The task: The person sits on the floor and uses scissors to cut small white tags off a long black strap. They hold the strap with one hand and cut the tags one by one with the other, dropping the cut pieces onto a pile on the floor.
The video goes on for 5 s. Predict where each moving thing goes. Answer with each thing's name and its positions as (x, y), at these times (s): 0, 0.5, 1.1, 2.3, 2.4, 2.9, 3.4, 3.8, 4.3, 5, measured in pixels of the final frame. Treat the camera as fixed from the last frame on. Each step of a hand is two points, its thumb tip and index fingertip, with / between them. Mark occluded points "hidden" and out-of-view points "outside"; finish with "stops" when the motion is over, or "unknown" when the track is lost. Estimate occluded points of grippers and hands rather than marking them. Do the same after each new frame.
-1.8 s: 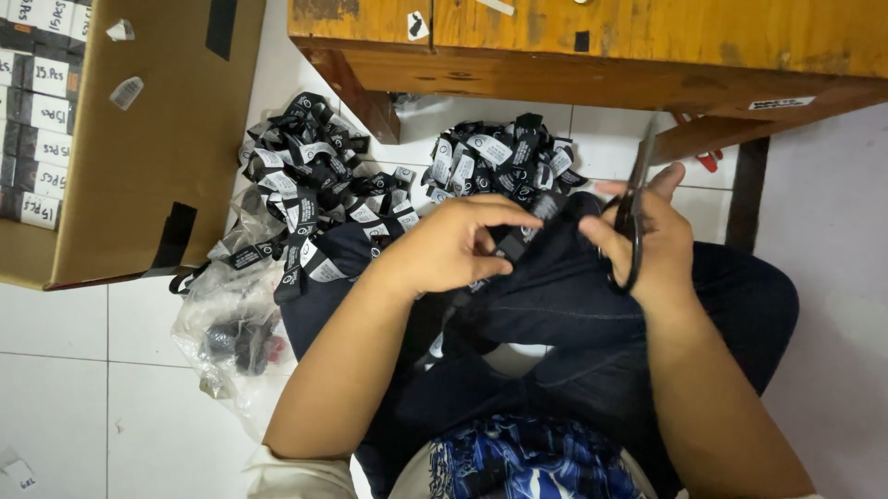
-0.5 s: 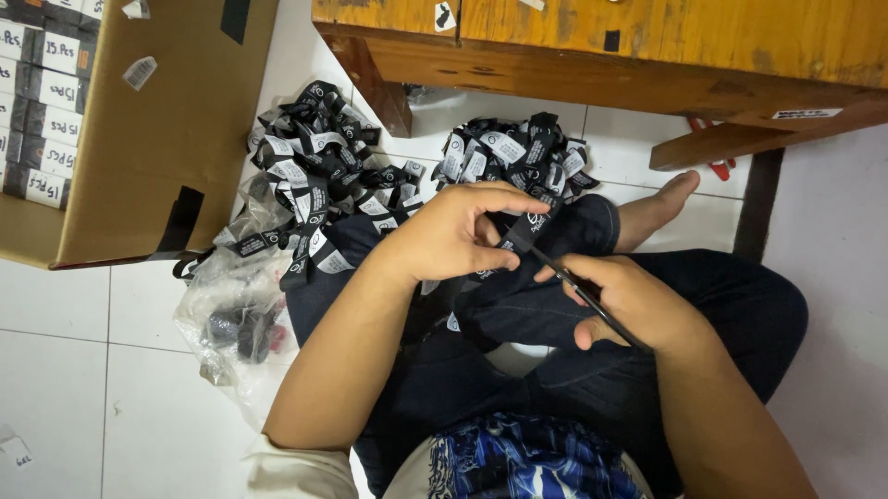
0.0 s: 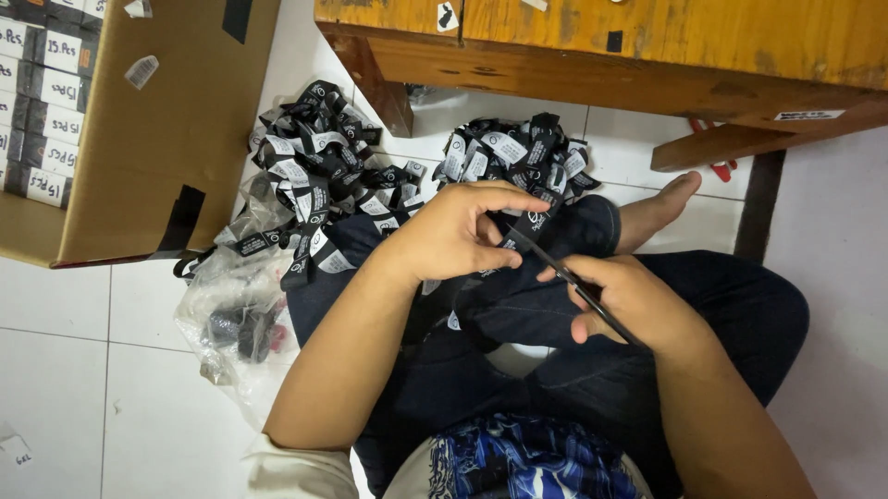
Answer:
black-handled scissors: (574, 286) (595, 251) (607, 228) (567, 287) (566, 286) (562, 283) (562, 279) (582, 251) (591, 251) (576, 246)
long black strap of printed tags: (509, 244) (489, 239) (536, 249) (502, 242) (504, 244) (505, 246) (504, 246) (470, 248) (520, 272) (540, 253)
left hand: (524, 265)/(547, 210) (514, 228)/(543, 151) (546, 267)/(570, 191) (510, 261)/(531, 215) (511, 264)/(535, 219) (511, 265)/(535, 220) (510, 266)/(536, 214) (495, 238)/(521, 169) (527, 282)/(554, 211) (522, 276)/(545, 240)
right hand: (566, 350)/(562, 300) (567, 291)/(567, 242) (556, 253)/(572, 214) (563, 350)/(539, 280) (564, 351)/(537, 282) (567, 351)/(542, 292) (547, 336)/(548, 291) (553, 291)/(557, 245) (540, 273)/(552, 240) (526, 263)/(549, 236)

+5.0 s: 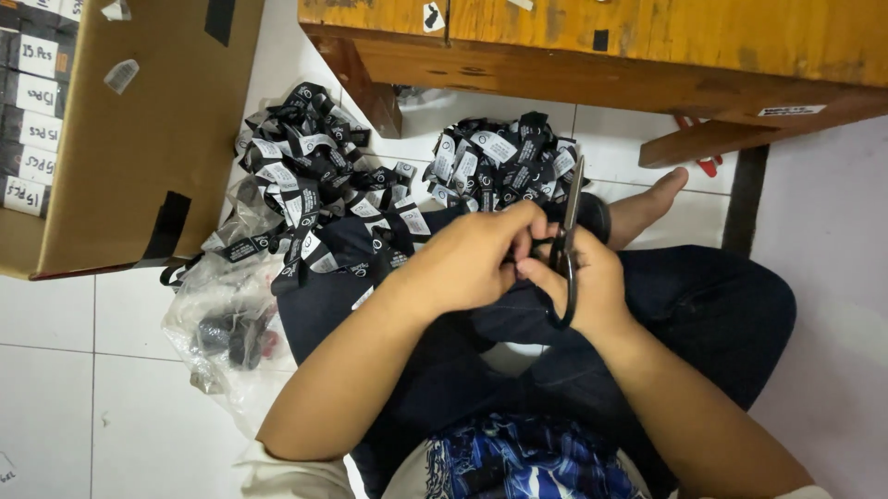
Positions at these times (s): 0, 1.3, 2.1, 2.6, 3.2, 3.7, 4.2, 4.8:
black-handled scissors: (566, 244) (556, 285) (547, 294) (540, 286) (563, 250) (571, 244) (599, 224) (586, 266)
long black strap of printed tags: (530, 252) (477, 237) (488, 248) (487, 250) (488, 240) (520, 261) (516, 246) (489, 229)
left hand: (513, 276)/(535, 239) (482, 249)/(511, 217) (493, 261)/(522, 223) (492, 259)/(525, 221) (495, 244)/(526, 183) (520, 279)/(553, 207) (513, 266)/(533, 251) (485, 246)/(510, 209)
right hand: (517, 262)/(539, 235) (545, 349)/(556, 302) (538, 353)/(514, 285) (524, 329)/(521, 283) (530, 266)/(537, 236) (532, 271)/(536, 235) (558, 244)/(563, 204) (563, 319)/(557, 240)

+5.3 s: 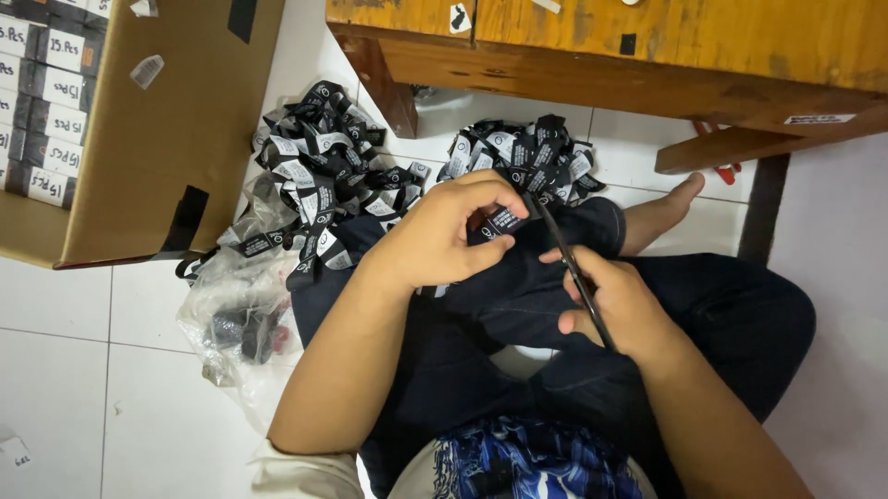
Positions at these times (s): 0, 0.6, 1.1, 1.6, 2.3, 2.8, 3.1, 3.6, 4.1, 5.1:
black-handled scissors: (573, 270) (570, 267) (567, 262) (573, 263) (566, 257) (567, 256) (568, 256) (573, 264) (568, 264) (600, 288)
long black strap of printed tags: (497, 225) (489, 211) (495, 212) (500, 210) (506, 210) (507, 212) (507, 214) (516, 226) (520, 233) (513, 229)
left hand: (512, 240)/(522, 216) (507, 224)/(516, 201) (512, 227)/(524, 204) (511, 227)/(523, 201) (518, 230)/(530, 201) (518, 234)/(533, 205) (517, 235)/(532, 207) (529, 248)/(545, 223) (532, 258)/(548, 236) (502, 258)/(536, 196)
right hand: (557, 333)/(548, 255) (534, 313)/(548, 247) (530, 309)/(548, 244) (532, 299)/(554, 240) (528, 299)/(555, 242) (530, 293)/(555, 242) (537, 286)/(560, 244) (527, 309)/(551, 235) (530, 305)/(549, 240) (581, 348)/(559, 270)

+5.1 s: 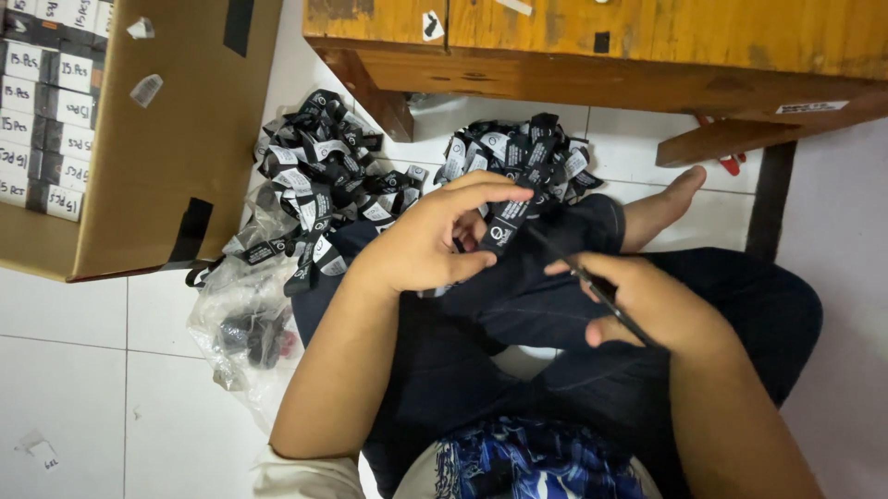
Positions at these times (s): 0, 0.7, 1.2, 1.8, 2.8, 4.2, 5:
black-handled scissors: (594, 287) (573, 299) (568, 298) (567, 296) (596, 242) (590, 247) (591, 251)
long black strap of printed tags: (502, 230) (501, 249) (502, 250) (504, 246) (533, 254) (533, 235) (526, 237)
left hand: (492, 259)/(523, 196) (497, 269)/(523, 240) (500, 268)/(527, 235) (502, 266)/(527, 234) (529, 268)/(549, 209) (527, 237)/(566, 205) (540, 245)/(532, 234)
right hand: (574, 347)/(554, 269) (564, 364)/(531, 292) (564, 360)/(526, 289) (555, 352)/(531, 287) (537, 272)/(552, 224) (526, 262)/(566, 214) (538, 260)/(567, 225)

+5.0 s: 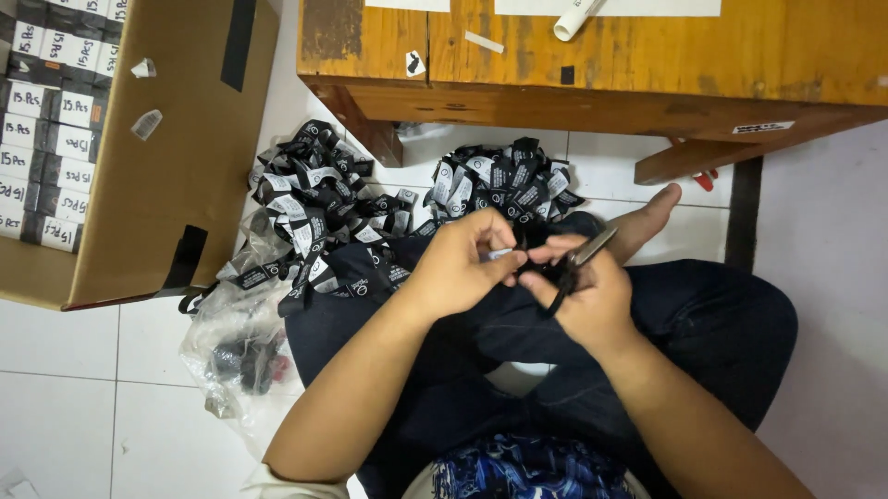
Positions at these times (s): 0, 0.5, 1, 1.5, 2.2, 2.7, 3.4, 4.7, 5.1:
black-handled scissors: (573, 266) (566, 267) (584, 256) (603, 238) (564, 301) (561, 301) (568, 285) (628, 226) (557, 305)
long black strap of printed tags: (511, 255) (513, 267) (534, 259) (526, 250) (493, 249) (497, 253) (493, 243) (506, 259) (487, 247)
left hand: (524, 262)/(516, 251) (494, 267)/(524, 239) (533, 290)/(526, 273) (518, 273)/(535, 250) (491, 267)/(509, 227) (494, 272)/(514, 235) (495, 258)/(511, 213) (511, 277)/(533, 244) (487, 264)/(505, 224)
right hand: (523, 277)/(549, 242) (520, 276)/(549, 235) (540, 263)/(569, 233) (567, 248)/(579, 216) (551, 361)/(525, 284) (554, 358)/(524, 282) (549, 329)/(543, 281) (574, 233)/(597, 201) (549, 363)/(526, 293)

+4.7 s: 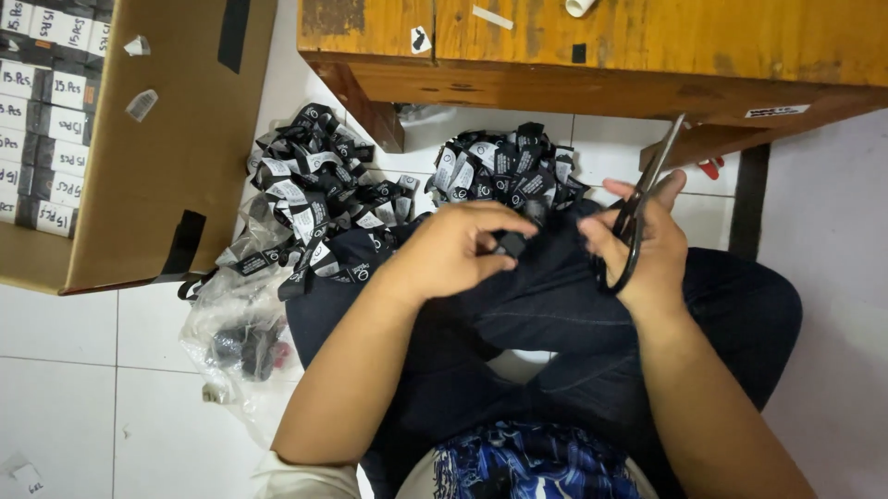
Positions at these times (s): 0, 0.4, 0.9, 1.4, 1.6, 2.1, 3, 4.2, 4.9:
black-handled scissors: (635, 212) (562, 291) (557, 287) (552, 275) (570, 275) (579, 233) (588, 259) (550, 284) (584, 233)
long black strap of printed tags: (511, 244) (492, 231) (497, 239) (493, 241) (493, 236) (523, 246) (484, 219) (502, 233) (496, 206)
left hand: (516, 263)/(539, 229) (492, 249)/(511, 208) (498, 252)/(518, 209) (497, 255)/(517, 210) (496, 247)/(516, 203) (522, 258)/(542, 183) (481, 244)/(506, 188) (492, 269)/(524, 201) (502, 233)/(510, 178)
right hand: (580, 218)/(603, 186) (553, 349)/(530, 279) (557, 347)/(519, 272) (542, 329)/(532, 279) (553, 325)/(542, 267) (538, 255)/(545, 217) (565, 304)/(558, 233) (538, 335)/(522, 275) (552, 245)/(569, 208)

